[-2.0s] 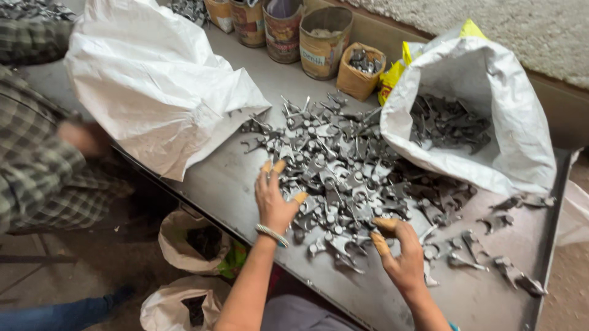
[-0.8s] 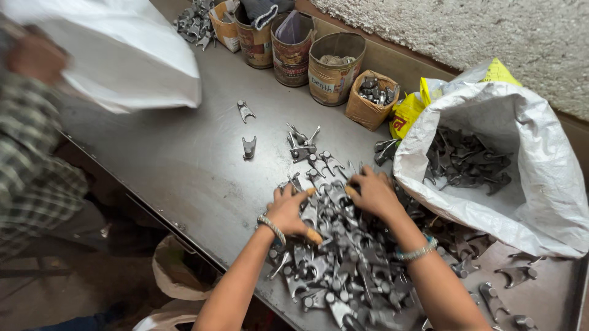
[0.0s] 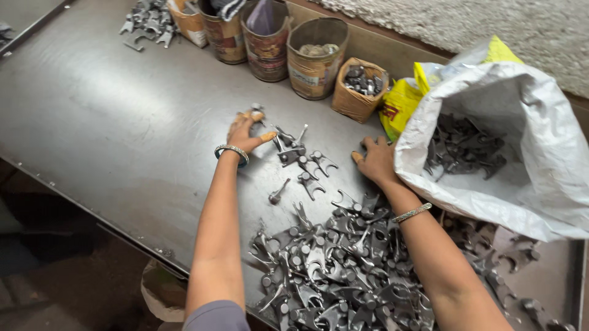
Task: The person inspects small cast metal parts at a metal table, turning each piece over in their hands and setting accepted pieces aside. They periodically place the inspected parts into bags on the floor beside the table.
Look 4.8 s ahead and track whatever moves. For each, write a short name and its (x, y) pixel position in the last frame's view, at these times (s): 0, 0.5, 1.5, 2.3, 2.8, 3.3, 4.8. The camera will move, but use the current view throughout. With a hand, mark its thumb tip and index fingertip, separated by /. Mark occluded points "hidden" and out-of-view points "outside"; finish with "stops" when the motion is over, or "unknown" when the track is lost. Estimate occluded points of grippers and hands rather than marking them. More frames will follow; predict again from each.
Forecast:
pile of cast metal forks: (345, 271) (353, 280) (390, 291) (399, 306) (390, 302) (391, 275) (395, 276)
left hand: (282, 135)/(264, 110) (340, 208)/(348, 192) (444, 236)/(437, 197) outside/(364, 303) outside/(356, 305) (345, 318)/(352, 254) outside
right hand: (349, 152)/(359, 137) (356, 226)/(361, 216) (524, 212)/(540, 205) outside outside (399, 322)/(414, 291) outside

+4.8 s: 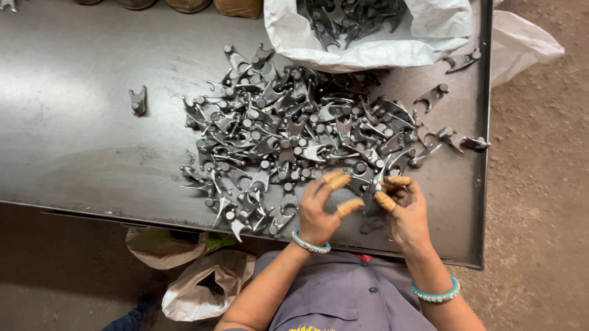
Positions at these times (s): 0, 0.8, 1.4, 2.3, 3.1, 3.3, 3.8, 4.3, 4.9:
cast metal fork: (379, 183) (364, 193) (366, 197) (367, 197) (361, 78) hidden hidden hidden hidden
cast metal fork: hidden hidden hidden hidden (350, 171) (348, 171) (369, 191) (372, 194) (361, 195)
left hand: (358, 201)/(345, 177) (342, 191)/(340, 183) (344, 198)/(347, 193) (343, 195)/(347, 192) (349, 78)/(336, 70) (365, 75)/(350, 34) (358, 143)/(350, 120) (363, 218)/(365, 204) (340, 195)/(343, 190)
right hand: (380, 195)/(389, 182) (389, 203)/(391, 185) (379, 209)/(386, 182) (387, 204)/(378, 196) (345, 196)/(341, 176) (346, 190)/(337, 175) (365, 201)/(376, 186) (385, 199)/(390, 183) (374, 210)/(384, 180)

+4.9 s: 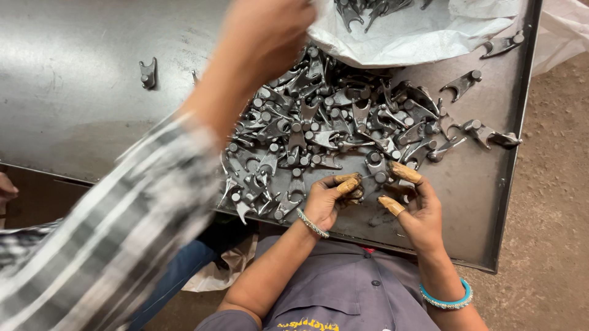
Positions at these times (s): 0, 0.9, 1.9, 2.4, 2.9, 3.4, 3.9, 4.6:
cast metal fork: (373, 185) (375, 187) (425, 204) hidden hidden hidden hidden hidden
left hand: (350, 183)/(354, 178) (349, 166)/(362, 169) (345, 170)/(349, 163) (343, 154)/(344, 144) (298, 145)/(301, 133) (288, 142)/(286, 130) (309, 146)/(308, 131) (334, 154)/(330, 138)
right hand: (384, 201)/(398, 171) (385, 202)/(401, 183) (443, 198)/(443, 198) (433, 183)/(449, 177) (411, 182)/(434, 161) (397, 187)/(411, 162) (400, 174)/(412, 163) (394, 193)/(395, 184)

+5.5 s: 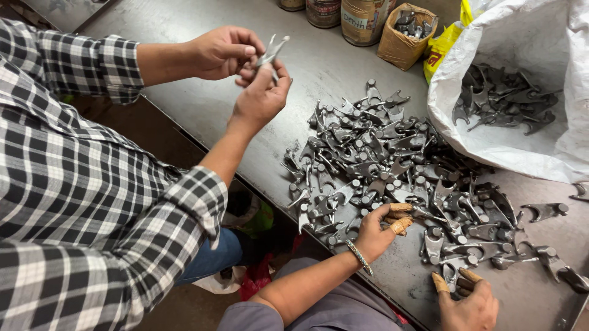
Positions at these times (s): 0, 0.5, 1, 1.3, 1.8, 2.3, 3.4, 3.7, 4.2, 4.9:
cast metal fork: (457, 269) (457, 279) (457, 278) (455, 275) (451, 276) (448, 278) (432, 272) (435, 257) hidden hidden
cast metal fork: hidden hidden hidden hidden hidden hidden hidden hidden (426, 259) (428, 273)
left hand: (404, 224)/(407, 209) (406, 224)/(409, 211) (412, 239)/(416, 225) (418, 248)/(424, 234) (429, 261)/(437, 240) (431, 272)/(437, 261) (416, 265)/(413, 266) (433, 245)/(420, 240) (460, 198)/(466, 187) (416, 256)/(420, 251)
right hand: (435, 280)/(462, 280) (449, 292)/(479, 294) (441, 278)/(476, 284) (440, 282)/(475, 288) (464, 294)/(463, 287) (470, 292)/(455, 282) (441, 285)/(444, 272) (429, 280)/(442, 269) (415, 268)/(432, 264) (428, 287)/(453, 284)

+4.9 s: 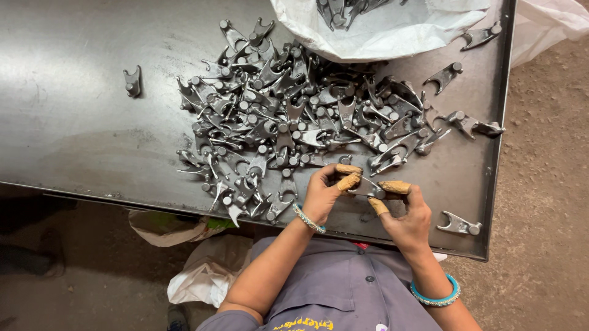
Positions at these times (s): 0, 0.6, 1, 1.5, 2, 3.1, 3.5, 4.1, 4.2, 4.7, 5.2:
cast metal fork: (369, 188) (372, 192) (369, 187) (374, 181) (359, 162) hidden hidden hidden hidden hidden hidden
cast metal fork: hidden hidden hidden hidden hidden (344, 192) (370, 198) (370, 195) (377, 199) hidden hidden
cast metal fork: hidden hidden hidden hidden hidden (346, 153) (347, 161) (345, 163) (345, 163) (339, 168) (358, 175)
left hand: (353, 178)/(355, 170) (351, 180)/(357, 168) (351, 178)/(353, 172) (349, 176)/(352, 171) (359, 147)/(347, 148) (330, 167)/(338, 150) (341, 185)/(346, 170) (344, 179)/(342, 161) (351, 213)/(352, 199) unknown
right hand: (374, 200)/(392, 186) (380, 206)/(404, 194) (388, 198)/(398, 175) (400, 186)/(384, 180) (373, 189)/(371, 177) (344, 201)/(352, 184) (378, 205)/(385, 187) (385, 200)/(377, 196) (367, 206)/(366, 198) (354, 174)/(341, 161) (368, 182)/(376, 162)

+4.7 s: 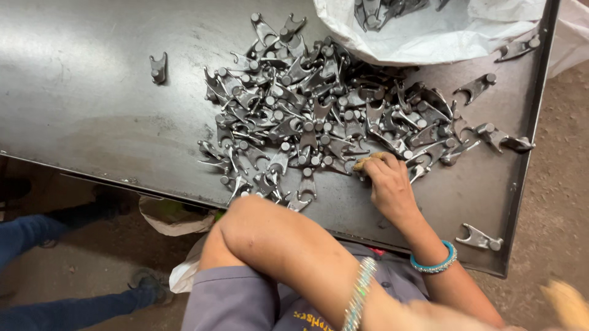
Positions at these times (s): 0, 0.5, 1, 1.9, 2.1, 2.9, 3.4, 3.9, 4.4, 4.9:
cast metal fork: (363, 171) (383, 180) (384, 190) (386, 205) (384, 186) hidden hidden hidden hidden hidden
cast metal fork: (417, 174) (417, 174) (417, 174) (417, 174) (417, 174) (413, 201) (411, 207) (409, 199) (394, 207) (381, 194)
right hand: (376, 178)/(363, 164) (391, 188)/(400, 168) (402, 200)/(400, 179) (393, 208)/(395, 213) (408, 202)/(414, 189) (397, 214)/(419, 191) (410, 219)/(421, 205) (431, 204)/(410, 199) (391, 221)/(410, 203) (383, 214)/(398, 190)

